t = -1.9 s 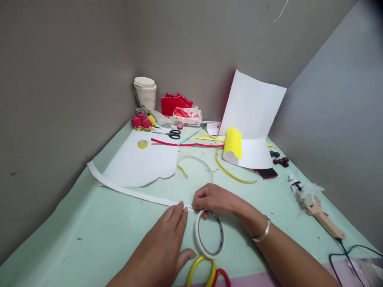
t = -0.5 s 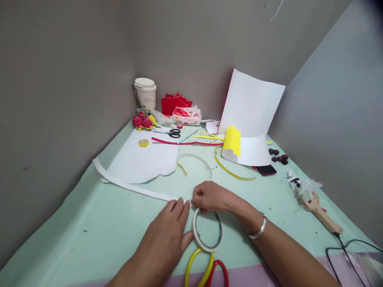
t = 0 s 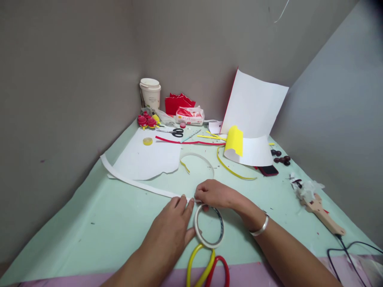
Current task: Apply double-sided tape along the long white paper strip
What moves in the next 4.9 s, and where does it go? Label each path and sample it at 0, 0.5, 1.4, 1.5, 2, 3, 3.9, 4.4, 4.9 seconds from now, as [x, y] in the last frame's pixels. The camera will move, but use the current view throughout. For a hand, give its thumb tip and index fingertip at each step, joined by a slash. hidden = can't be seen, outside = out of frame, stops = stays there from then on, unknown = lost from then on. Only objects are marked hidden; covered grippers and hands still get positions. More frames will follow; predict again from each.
white paper strip with yellow back: [200, 156] [200, 156] [200, 156] [200, 156] [190, 154] [221, 172] [226, 186] [241, 203] [202, 199]
left hand: [193, 226]/[194, 202] [195, 226]/[195, 203] [188, 199]/[188, 202] [187, 199]/[187, 202] [186, 200]/[186, 201] [187, 200]/[186, 202] [187, 199]/[187, 201] stops
right hand: [200, 197]/[203, 206] [202, 197]/[204, 207] [207, 209]/[208, 208] [209, 213]/[207, 208] [199, 168]/[186, 167] [225, 163]/[226, 164] [217, 193]/[215, 196] [211, 197]/[216, 203] [206, 203]/[213, 202]

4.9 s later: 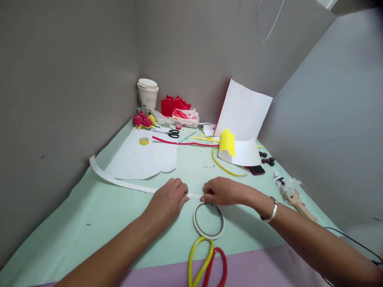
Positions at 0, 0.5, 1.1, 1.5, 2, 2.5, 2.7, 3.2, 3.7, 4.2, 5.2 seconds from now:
white double-sided tape roll: [209, 220] [209, 220] [209, 220] [209, 220] [209, 220] [209, 220] [209, 220] [209, 220] [205, 217] [210, 208] hidden
long white paper strip: [135, 187] [134, 187] [134, 188] [140, 182] stops
white paper strip with yellow back: [199, 197] [264, 209] [246, 204] [246, 203] [246, 203] [247, 202] [247, 201] [248, 201] [245, 195] [245, 195] [263, 196]
left hand: [186, 195]/[186, 198] [186, 195]/[186, 199] [185, 195]/[186, 198] [185, 194]/[186, 200] [182, 198]/[186, 202] [180, 205]/[187, 207] [178, 211]/[189, 202] [176, 213]/[190, 199] stops
right hand: [204, 200]/[210, 199] [208, 204]/[201, 201] [206, 208]/[198, 201] [205, 207]/[198, 200] [205, 207]/[198, 200] [206, 207]/[199, 201] [206, 206]/[199, 201] [205, 206]/[199, 201] [202, 232]/[205, 228] [211, 220]/[215, 223] [224, 195]/[216, 199]

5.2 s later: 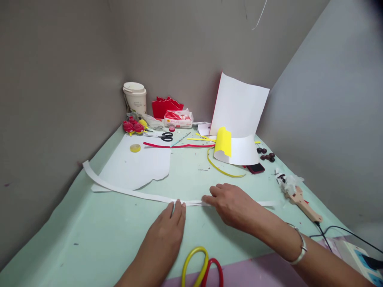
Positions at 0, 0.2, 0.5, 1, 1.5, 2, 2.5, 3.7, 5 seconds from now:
white double-sided tape roll: hidden hidden hidden hidden [234, 218] hidden hidden hidden [243, 228]
white paper strip with yellow back: [259, 203] [262, 203] [204, 203] [204, 206] [253, 220] [212, 210] stops
right hand: [218, 202]/[211, 206] [220, 203]/[214, 207] [220, 206]/[211, 206] [222, 209]/[208, 207] [222, 211]/[204, 207] [223, 205]/[199, 202] [224, 209]/[204, 210] [224, 212]/[201, 210] [225, 215]/[201, 208]

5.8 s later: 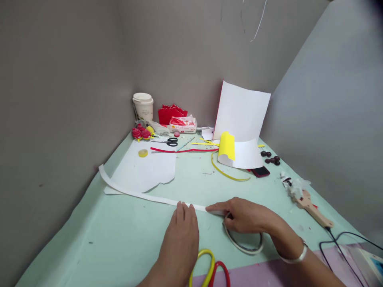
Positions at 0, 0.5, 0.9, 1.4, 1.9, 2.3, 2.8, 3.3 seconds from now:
white double-sided tape roll: [243, 236] [244, 236] [243, 237] [244, 238] [240, 232] [236, 221] [229, 210] [229, 210]
white paper strip with yellow back: [218, 213] [216, 213] [215, 213] [216, 213] [217, 210] [252, 218] stops
scissors with red and yellow handles: [211, 271] [211, 271] [211, 271] [211, 271] [211, 271] [211, 271] [211, 271] [197, 279]
left hand: [187, 229]/[193, 208] [185, 231]/[190, 209] [183, 227]/[190, 207] [181, 224]/[193, 205] [194, 221]/[201, 211] [195, 220]/[203, 213] [197, 219]/[207, 211] [198, 216]/[206, 214]
right hand: [232, 222]/[208, 209] [231, 220]/[208, 208] [230, 220]/[207, 208] [229, 220]/[208, 207] [230, 219]/[209, 204] [231, 209]/[215, 198] [230, 199]/[214, 190] outside/[202, 282]

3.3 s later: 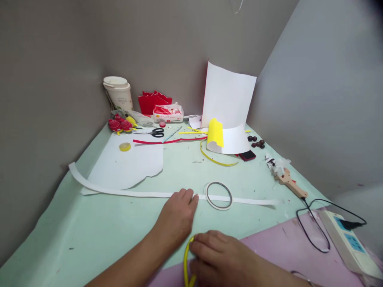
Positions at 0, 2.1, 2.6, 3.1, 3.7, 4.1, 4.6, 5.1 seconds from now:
white double-sided tape roll: [219, 196] [219, 196] [219, 196] [217, 195] [212, 181] [201, 179] [199, 176] [188, 179]
scissors with red and yellow handles: [191, 263] hidden [230, 246] [232, 201] [222, 167] [204, 164] [200, 161] [184, 165]
left hand: [188, 206]/[196, 203] [188, 203]/[195, 205] [191, 201]/[196, 204] [193, 200]/[198, 202] [191, 203]/[194, 207] [191, 204]/[197, 204] [187, 209]/[198, 199] [188, 210]/[198, 204]

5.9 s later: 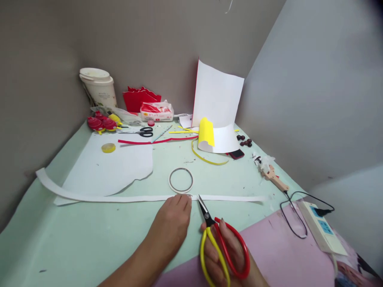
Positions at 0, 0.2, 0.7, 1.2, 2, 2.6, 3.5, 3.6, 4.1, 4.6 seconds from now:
white double-sided tape roll: [181, 180] [181, 180] [181, 180] [181, 180] [181, 180] [181, 180] [181, 180] [181, 180] [181, 180] [190, 160]
scissors with red and yellow handles: [217, 238] [212, 238] [209, 235] [206, 235] [211, 234] [219, 226] [187, 157] stops
left hand: [183, 212]/[192, 201] [184, 212]/[192, 201] [185, 213]/[192, 201] [185, 213]/[191, 205] [182, 213]/[190, 208] [182, 214]/[195, 199] [177, 214]/[190, 202] [179, 212]/[190, 204] [197, 223]/[205, 219] [173, 187]/[172, 185]
right hand: [221, 222]/[203, 239] [218, 219]/[198, 231] [215, 214]/[200, 236] [210, 217]/[207, 248] [217, 218]/[201, 224] [220, 207]/[207, 210] [191, 162]/[186, 163] [190, 172]/[185, 173] [180, 192]/[181, 191] [196, 154]/[193, 161]

